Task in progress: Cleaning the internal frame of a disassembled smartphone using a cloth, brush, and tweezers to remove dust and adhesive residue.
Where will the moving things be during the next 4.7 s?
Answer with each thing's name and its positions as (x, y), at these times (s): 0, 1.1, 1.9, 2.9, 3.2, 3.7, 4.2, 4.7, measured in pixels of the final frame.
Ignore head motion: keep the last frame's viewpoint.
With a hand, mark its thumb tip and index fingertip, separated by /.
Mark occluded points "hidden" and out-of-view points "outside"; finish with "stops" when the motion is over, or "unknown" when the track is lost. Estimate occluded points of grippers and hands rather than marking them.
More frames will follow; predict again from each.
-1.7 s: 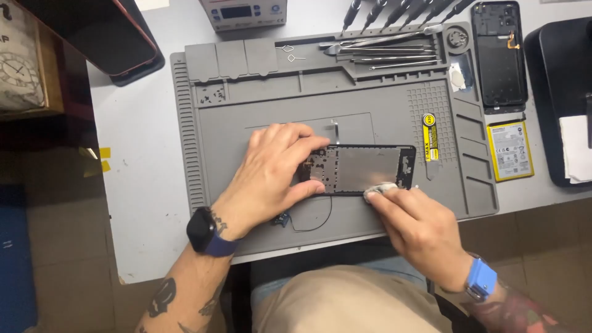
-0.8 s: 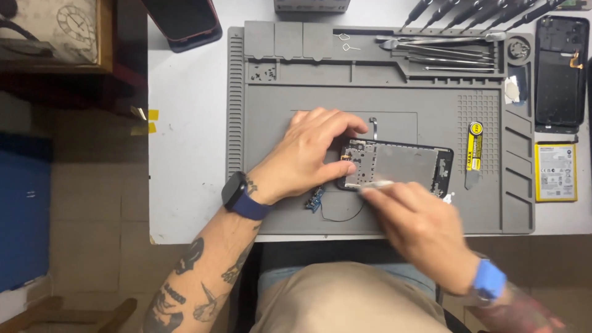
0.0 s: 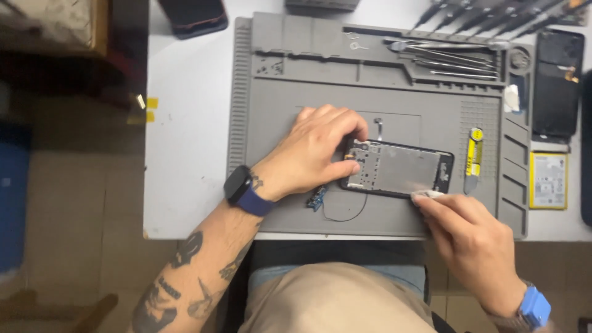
black smartphone frame with metal plate: (397, 170) (395, 161) (397, 159) (398, 157) (397, 158) (399, 159) stops
crumpled white cleaning cloth: (428, 195) (362, 169) (351, 168) (339, 174) (340, 172) (342, 169) (402, 162) (422, 148)
left hand: (357, 168)/(360, 144) (397, 242)/(418, 207) (397, 228)/(423, 195) (398, 228)/(425, 206) (394, 220)/(415, 203) (400, 224)/(429, 198) (410, 227)/(428, 200) (398, 222)/(412, 192)
right hand: (430, 213)/(418, 198) (377, 190)/(359, 175) (357, 189)/(347, 183) (346, 174)/(351, 172) (345, 180)/(350, 179) (348, 167)/(351, 166) (411, 163)/(412, 164) (419, 160)/(420, 158)

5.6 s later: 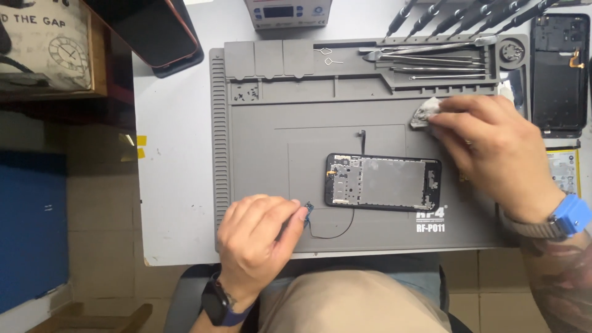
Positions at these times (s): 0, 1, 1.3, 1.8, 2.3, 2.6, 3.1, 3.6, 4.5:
black smartphone frame with metal plate: (383, 182) (378, 181) (378, 181) (377, 185) (379, 174) (382, 178) (373, 176) (362, 180) (362, 183)
crumpled white cleaning cloth: (426, 113) (436, 115) (436, 115) (436, 115) (436, 115) (427, 120) (378, 146) hidden hidden
left hand: (300, 205)/(297, 209) (323, 187)/(322, 179) (321, 187)/(322, 179) (321, 188)/(318, 183) (317, 228)/(304, 203) (333, 239)/(326, 214) (372, 233)/(391, 202) (367, 233)/(391, 202) (365, 232)/(389, 202)
right hand: (435, 126)/(436, 118) (368, 208)/(397, 176) (366, 211)/(398, 180) (367, 216)/(398, 187) (374, 209)/(391, 169) (425, 137)/(431, 129) (388, 158)/(381, 149) (333, 145)/(342, 142) (331, 139)/(340, 140)

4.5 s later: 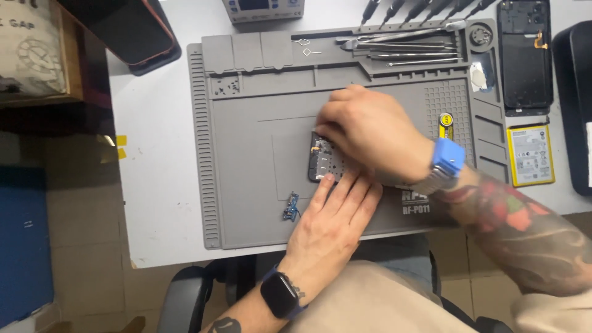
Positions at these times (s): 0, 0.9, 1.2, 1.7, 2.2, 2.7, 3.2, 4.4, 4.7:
black smartphone frame with metal plate: (350, 166) (366, 162) (365, 162) (366, 161) (364, 162) (364, 161) (356, 161) stops
crumpled white cleaning cloth: hidden (418, 143) (424, 163) (419, 178) (424, 152) (404, 155) (372, 139) (336, 155) (377, 165)
left hand: (355, 216)/(377, 185) (353, 237)/(379, 185) (346, 219)/(378, 185) (349, 215)/(379, 185) (347, 219)/(379, 185) (383, 249)/(376, 193) (323, 184)/(325, 128) (308, 179)/(317, 125) (308, 179)/(317, 125)
right hand: (317, 128)/(326, 129) (422, 141)/(424, 141) (423, 149)/(437, 160) (422, 178)/(439, 197) (434, 172)/(421, 164) (407, 179)/(405, 171) (374, 163)/(357, 143) (345, 180)/(318, 174) (397, 200)/(361, 180)

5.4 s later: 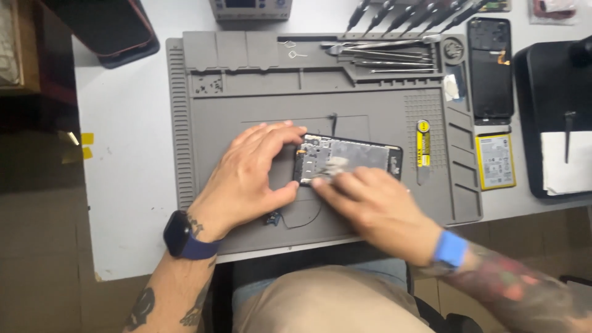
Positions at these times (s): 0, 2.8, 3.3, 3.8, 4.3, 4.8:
black smartphone frame with metal plate: (350, 163) (351, 163) (351, 163) (353, 172) (340, 174) (346, 168)
crumpled white cleaning cloth: (333, 167) hidden outside outside hidden hidden
small wooden brush: hidden hidden outside outside (308, 141) (325, 184)
left hand: (293, 184)/(300, 144) (308, 192)/(309, 143) (310, 171)/(310, 151) (313, 196)/(305, 147) (361, 263)/(363, 243) (367, 243)/(376, 221)

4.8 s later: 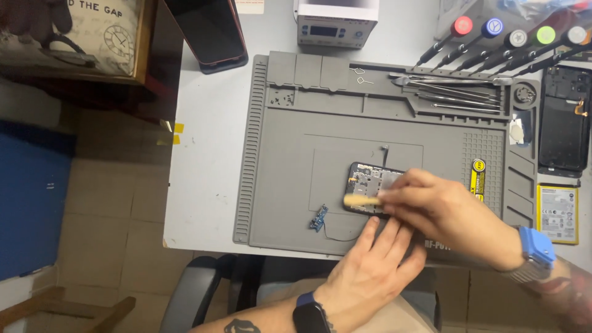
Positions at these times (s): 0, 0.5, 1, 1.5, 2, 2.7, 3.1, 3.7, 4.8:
small wooden brush: (372, 201) (372, 194) (377, 181) (379, 169) (382, 170) (468, 218) (461, 225) (405, 219) (393, 173)
left hand: (404, 264)/(417, 246) (402, 259)/(415, 240) (402, 258)/(413, 240) (403, 259)/(413, 241) (404, 256)/(412, 242) (397, 249)/(407, 221) (346, 213)/(355, 166) (337, 204)/(355, 163) (331, 174)/(336, 152)
right hand: (393, 216)/(379, 205) (390, 212)/(379, 201) (396, 188)/(386, 180) (395, 182)/(387, 171) (403, 179)/(396, 172) (490, 225)/(481, 218) (487, 229)/(474, 220) (421, 229)/(407, 219) (396, 225)/(401, 172)

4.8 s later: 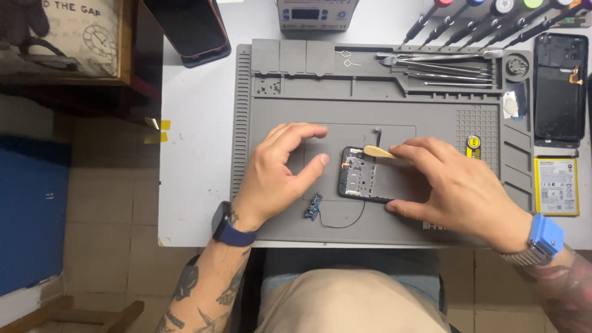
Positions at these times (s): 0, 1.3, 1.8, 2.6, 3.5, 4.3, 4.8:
small wooden brush: (387, 154) (389, 159) (386, 174) (383, 176) (389, 165) (390, 169) (390, 162)
left hand: (323, 158)/(325, 135) (357, 193)/(353, 163) stops
right hand: (392, 206)/(394, 152) (405, 178)/(399, 164) (406, 183)/(397, 166) (404, 183)/(396, 167) (405, 179)/(400, 166) (406, 182)/(400, 169) (408, 176)/(401, 163)

